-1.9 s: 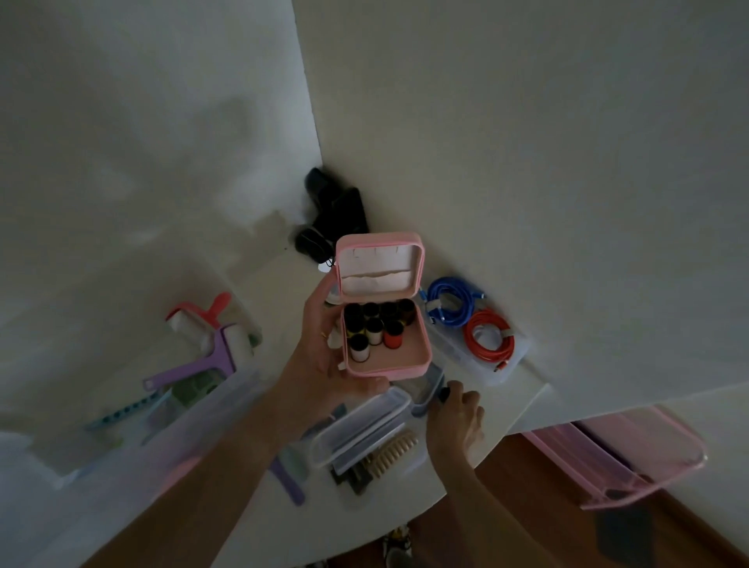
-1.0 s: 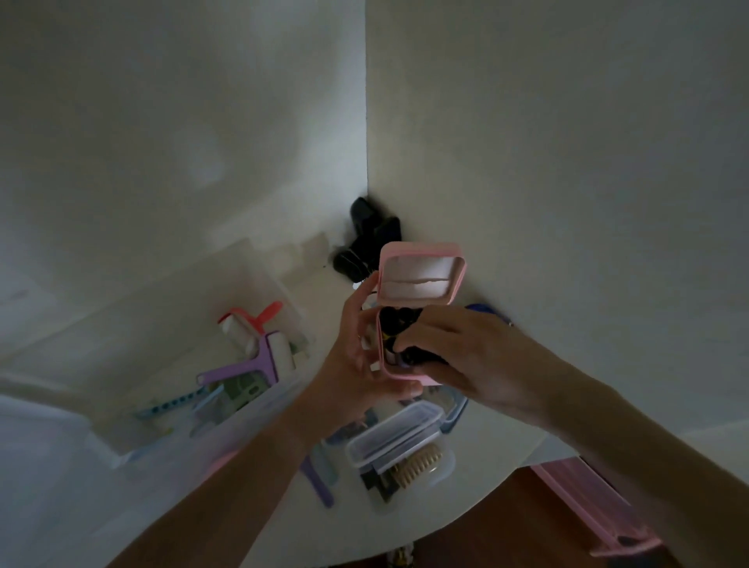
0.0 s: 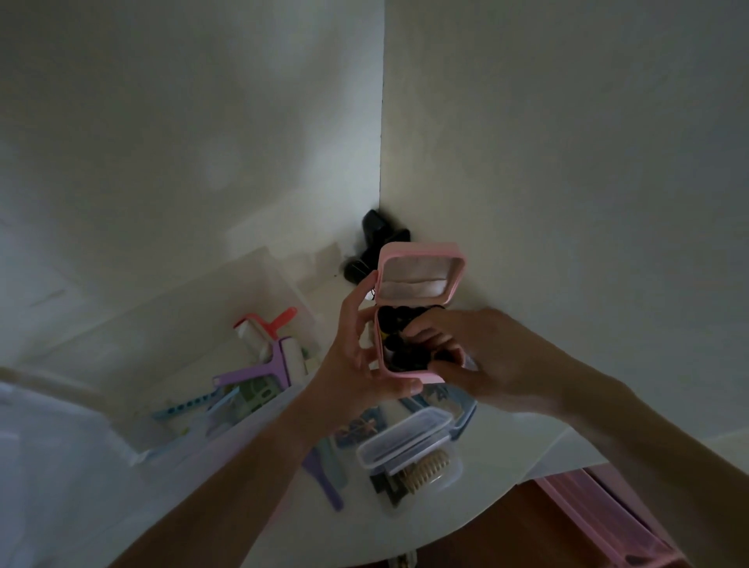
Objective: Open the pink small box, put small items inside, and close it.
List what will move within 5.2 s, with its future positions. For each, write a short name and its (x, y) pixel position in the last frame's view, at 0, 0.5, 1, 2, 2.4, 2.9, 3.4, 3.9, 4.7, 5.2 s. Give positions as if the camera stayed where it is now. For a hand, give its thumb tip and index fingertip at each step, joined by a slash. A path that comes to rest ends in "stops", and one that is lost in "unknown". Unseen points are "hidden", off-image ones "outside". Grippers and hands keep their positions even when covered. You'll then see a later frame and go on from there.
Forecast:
pink square zip case: (413, 316) (413, 330) (394, 340) (383, 362) (367, 325) (380, 312) (378, 298) (533, 423) (476, 434) (476, 434)
left hand: (417, 388)/(382, 281) (407, 384)/(379, 296) (380, 321)/(378, 304) (383, 332)/(386, 320) (357, 293)/(347, 296) (366, 305)/(359, 291) (377, 294)/(345, 295) (531, 433)/(505, 411) (482, 416)/(478, 423) (184, 381)/(183, 367)
right hand: (429, 361)/(406, 330) (466, 293)/(442, 295) (450, 332)/(435, 312) (438, 327)/(425, 315) (440, 342)/(439, 339) (452, 299)/(454, 299) (403, 350)/(409, 340) (558, 448)/(567, 436) (486, 401)/(495, 390) (260, 337)/(256, 319)

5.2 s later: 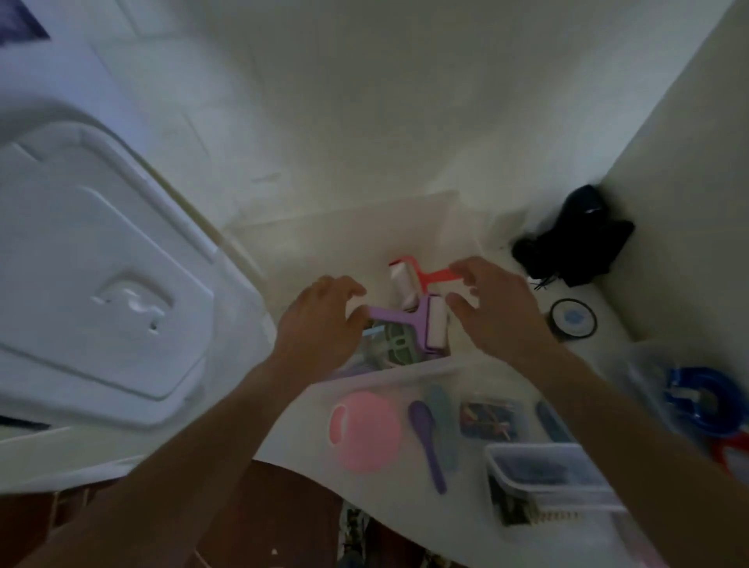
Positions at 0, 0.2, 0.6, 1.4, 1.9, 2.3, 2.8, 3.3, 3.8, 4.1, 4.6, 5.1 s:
purple lint roller: (419, 319) (419, 319) (417, 313) (437, 226) (508, 246) (484, 280) (502, 276) stops
red lint roller: (412, 275) (412, 275) (414, 266) (459, 246) (519, 263) (496, 290) (505, 290) stops
cream hair claw clip: hidden hidden (455, 345) (455, 345) (455, 345) (455, 345) (455, 345) (442, 339) (417, 282) (443, 289) (595, 431) (666, 439)
left hand: (362, 305)/(362, 290) (367, 299)/(374, 280) (370, 299)/(377, 294) (486, 165)/(480, 154) (505, 229)/(505, 213) (462, 258)/(462, 240) (396, 310)/(401, 288) (380, 325)/(374, 325) (377, 275)/(377, 282) (428, 289)/(432, 273) (628, 416)/(617, 394) (711, 434)/(690, 410)
right hand: (449, 291)/(449, 269) (438, 279)/(430, 257) (435, 264)/(432, 258) (463, 181)/(478, 185) (511, 209)/(530, 221) (479, 254)/(496, 244) (439, 283)/(437, 276) (445, 324)/(438, 315) (431, 292)/(438, 278) (467, 281)/(474, 273) (656, 454)/(634, 428) outside/(724, 458)

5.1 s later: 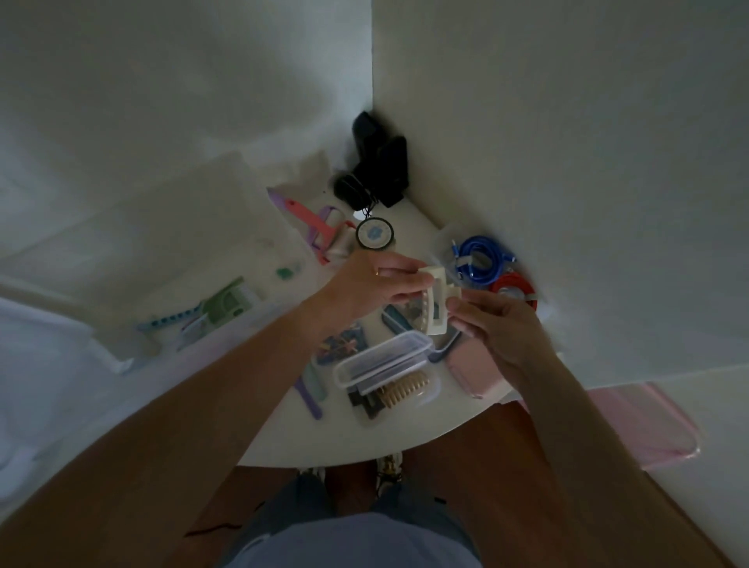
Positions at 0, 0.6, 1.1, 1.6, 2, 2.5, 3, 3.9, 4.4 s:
cream hair claw clip: (437, 300) (430, 374) (398, 389) stops
left hand: (427, 284)/(424, 272) (372, 403)/(377, 357) (367, 392)/(367, 353) (374, 423)/(367, 376) (376, 427)/(359, 372) (367, 428)/(355, 372) (351, 453)/(349, 400) (256, 347)/(236, 303) (190, 309)/(183, 296)
right hand: (455, 310)/(453, 297) (440, 387)/(442, 365) (419, 381)/(396, 363) (429, 389)/(436, 367) (428, 394)/(436, 372) (410, 421)/(428, 390) (419, 429)/(419, 389) (298, 329)/(313, 290) (266, 264)/(253, 252)

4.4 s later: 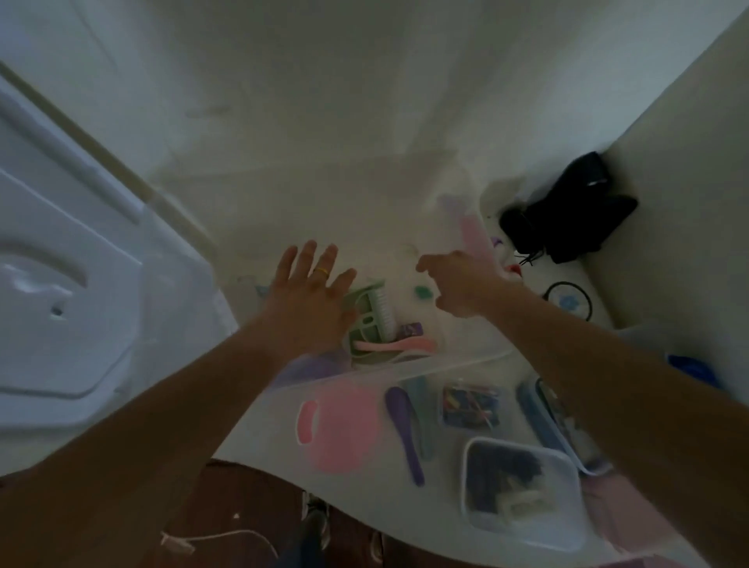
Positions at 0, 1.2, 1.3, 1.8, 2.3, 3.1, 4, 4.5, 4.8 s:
small green clip: (424, 293) hidden hidden hidden hidden hidden hidden (584, 426) hidden
small pinkish-purple clip: (411, 330) (411, 330) (411, 330) hidden hidden (646, 381) (635, 448) hidden hidden
small pale yellow clip: hidden hidden hidden hidden hidden (581, 350) (541, 404) (489, 383) hidden
left hand: (351, 316)/(336, 290) (337, 320)/(330, 286) (337, 319)/(329, 285) (362, 322)/(361, 287) (355, 316)/(356, 292) (575, 351)/(569, 338) (556, 413)/(541, 403) (487, 397)/(503, 380) (490, 386)/(476, 353)
right hand: (438, 292)/(422, 268) (410, 342)/(411, 332) (411, 326)/(411, 324) (402, 349)/(415, 334) (402, 327)/(406, 304) (588, 382)/(577, 352) (620, 440)/(621, 434) (580, 430)/(588, 414) (545, 371)/(536, 368)

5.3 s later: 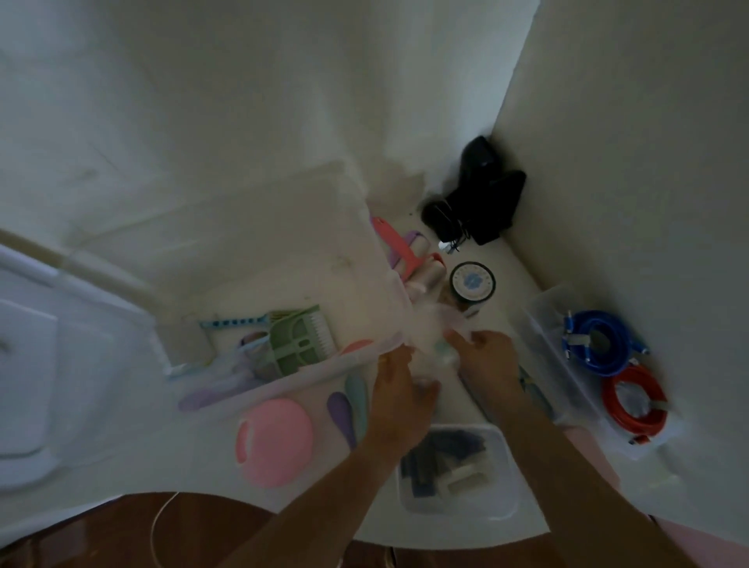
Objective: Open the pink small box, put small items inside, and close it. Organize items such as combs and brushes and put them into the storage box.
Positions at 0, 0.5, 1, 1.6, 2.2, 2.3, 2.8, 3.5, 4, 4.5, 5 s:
small green clip: hidden hidden (520, 416) (497, 414) hidden hidden hidden hidden hidden hidden hidden
small pinkish-purple clip: hidden hidden (392, 427) (445, 405) (446, 353) (439, 341) (415, 340) stops
round clear plastic jar: (438, 337) (426, 404) (409, 432) (466, 405) (459, 352) (453, 340) (425, 333) hidden hidden hidden hidden
round clear jar lid: (438, 331) (435, 398) (470, 421) (596, 400) hidden hidden hidden hidden hidden hidden hidden
clear zip bag with blue strip: (228, 377) (228, 377) (228, 377) (228, 377) (228, 377) (228, 377) (228, 377) (228, 377) (213, 376) (196, 347) (192, 302)
pink and white plastic spoons: (357, 347) (357, 347) (357, 347) (357, 347) (357, 347) (357, 347) (357, 347) (357, 347) (343, 370) (330, 314) (260, 254)
left hand: (437, 383)/(406, 337) (447, 440)/(389, 362) (432, 495)/(399, 371) (494, 457)/(434, 364) (491, 397)/(423, 344) (459, 377)/(418, 351) (420, 368)/(405, 353) (229, 311)/(238, 299) (228, 367)/(237, 343) (207, 341)/(191, 337) (202, 283)/(210, 287)
right hand: (446, 329)/(460, 352) (419, 414)/(472, 385) (432, 527)/(438, 340) (606, 406)/(573, 377) (472, 357)/(474, 355) (461, 339)/(467, 341) (439, 345)/(449, 334) (330, 336)/(325, 322) (354, 361)/(349, 354) (329, 320)/(324, 322) (174, 299)/(207, 284)

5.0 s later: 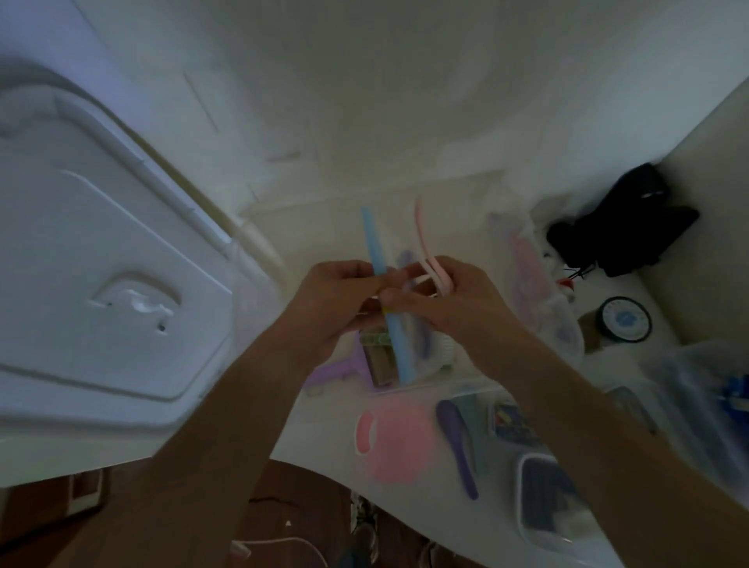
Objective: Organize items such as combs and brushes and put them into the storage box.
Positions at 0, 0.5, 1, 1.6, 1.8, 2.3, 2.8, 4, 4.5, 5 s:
clear zip bag with blue strip: (400, 299) (558, 338) outside outside outside outside (726, 531) (660, 494) (607, 456) (600, 482)
pink and white plastic spoons: (428, 255) (590, 244) (724, 391) (706, 495) outside (735, 391) (676, 391) (586, 378) (551, 368) (534, 394)
left hand: (398, 279)/(396, 283) (554, 300)/(540, 301) (729, 446)/(679, 467) outside outside (735, 467)/outside (632, 445)/(677, 443) (639, 474)/(691, 409) (569, 430)/(609, 376) (512, 384)/(540, 357)
right hand: (385, 293)/(401, 281) (569, 317)/(570, 320) outside/(741, 513) outside outside outside outside (673, 450)/(639, 429) (667, 466)/(655, 436) (659, 530)/(654, 468)

